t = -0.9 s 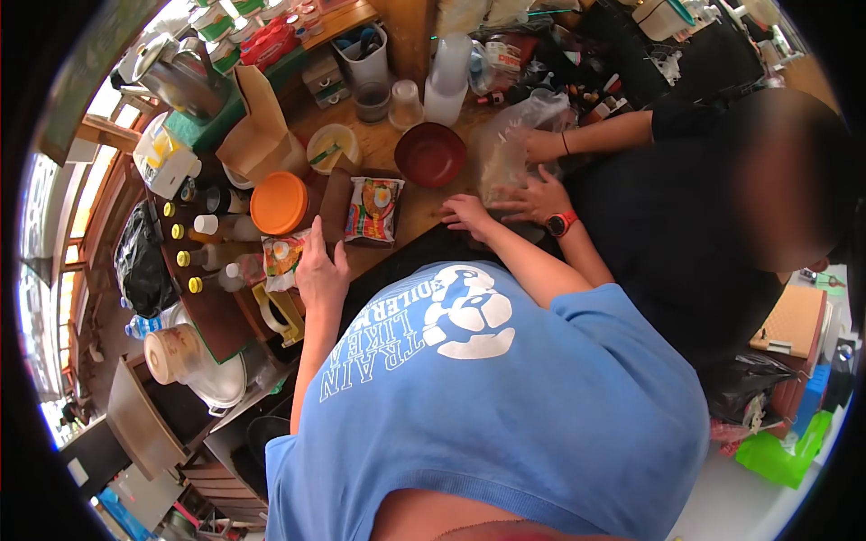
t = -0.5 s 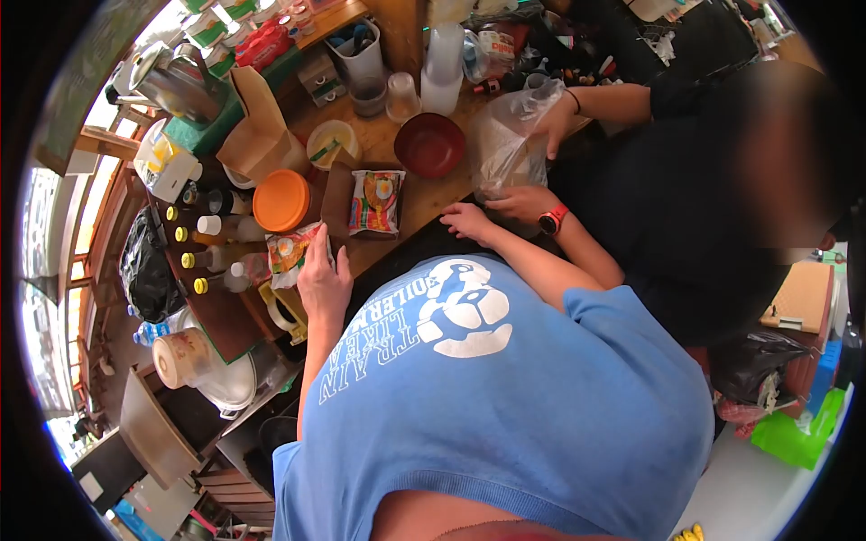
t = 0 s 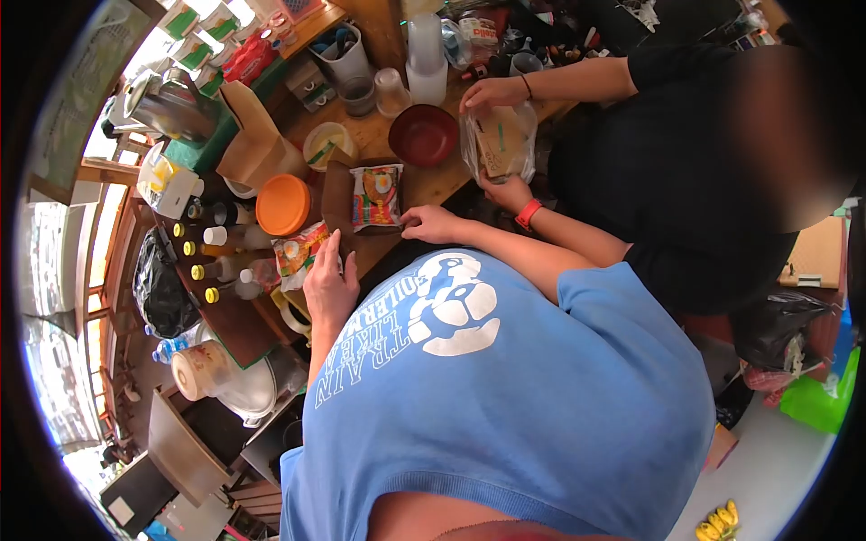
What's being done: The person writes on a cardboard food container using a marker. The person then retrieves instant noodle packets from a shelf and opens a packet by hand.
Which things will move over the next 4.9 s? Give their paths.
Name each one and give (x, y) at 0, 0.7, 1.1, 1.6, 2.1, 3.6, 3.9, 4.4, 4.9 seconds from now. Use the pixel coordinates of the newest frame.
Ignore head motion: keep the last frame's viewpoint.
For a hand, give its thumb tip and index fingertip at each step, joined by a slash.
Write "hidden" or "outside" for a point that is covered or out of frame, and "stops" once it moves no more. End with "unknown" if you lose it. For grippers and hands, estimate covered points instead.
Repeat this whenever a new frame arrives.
colorful instant noodle packet: (302, 254) (300, 259) (298, 259) (299, 257) (301, 252) (300, 260) (301, 261) (294, 290) (311, 315)
left hand: (349, 256)/(336, 230) (326, 273)/(314, 258) (322, 277)/(312, 266) (329, 266)/(321, 254) (332, 256)/(324, 246) (323, 275)/(300, 254) (316, 281)/(305, 264) (312, 304)/(274, 297) (331, 332)/(300, 321)
right hand: (404, 235)/(404, 222) (398, 244)/(398, 229) (400, 249)/(399, 233) (416, 241)/(411, 225) (435, 211)/(438, 215) (357, 217)/(357, 201) (325, 255)/(339, 260) (309, 280)/(311, 275) (287, 269)/(299, 272)

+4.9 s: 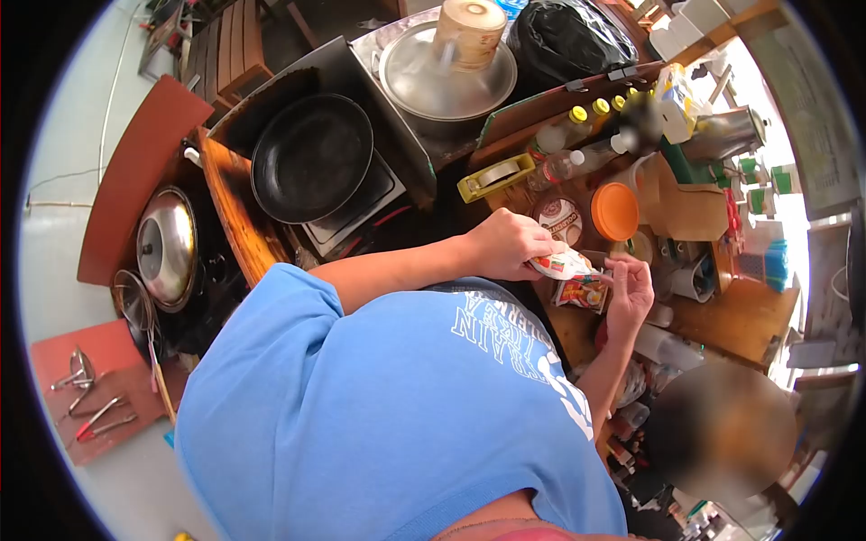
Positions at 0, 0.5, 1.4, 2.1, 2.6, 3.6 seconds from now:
colorful instant noodle packet: (563, 264) (585, 262) (634, 316) (622, 323) (597, 340) (590, 385)
left hand: (539, 275)/(563, 252) (577, 280)/(597, 248) (637, 302)/(647, 298) (611, 282)/(614, 285) (598, 334)/(603, 326) (614, 363)/(617, 369)
right hand: (615, 264)/(608, 273) (609, 253)/(595, 247) (640, 325)/(636, 315) (636, 332)/(646, 332) (617, 324)/(599, 312) (617, 362)/(586, 315)

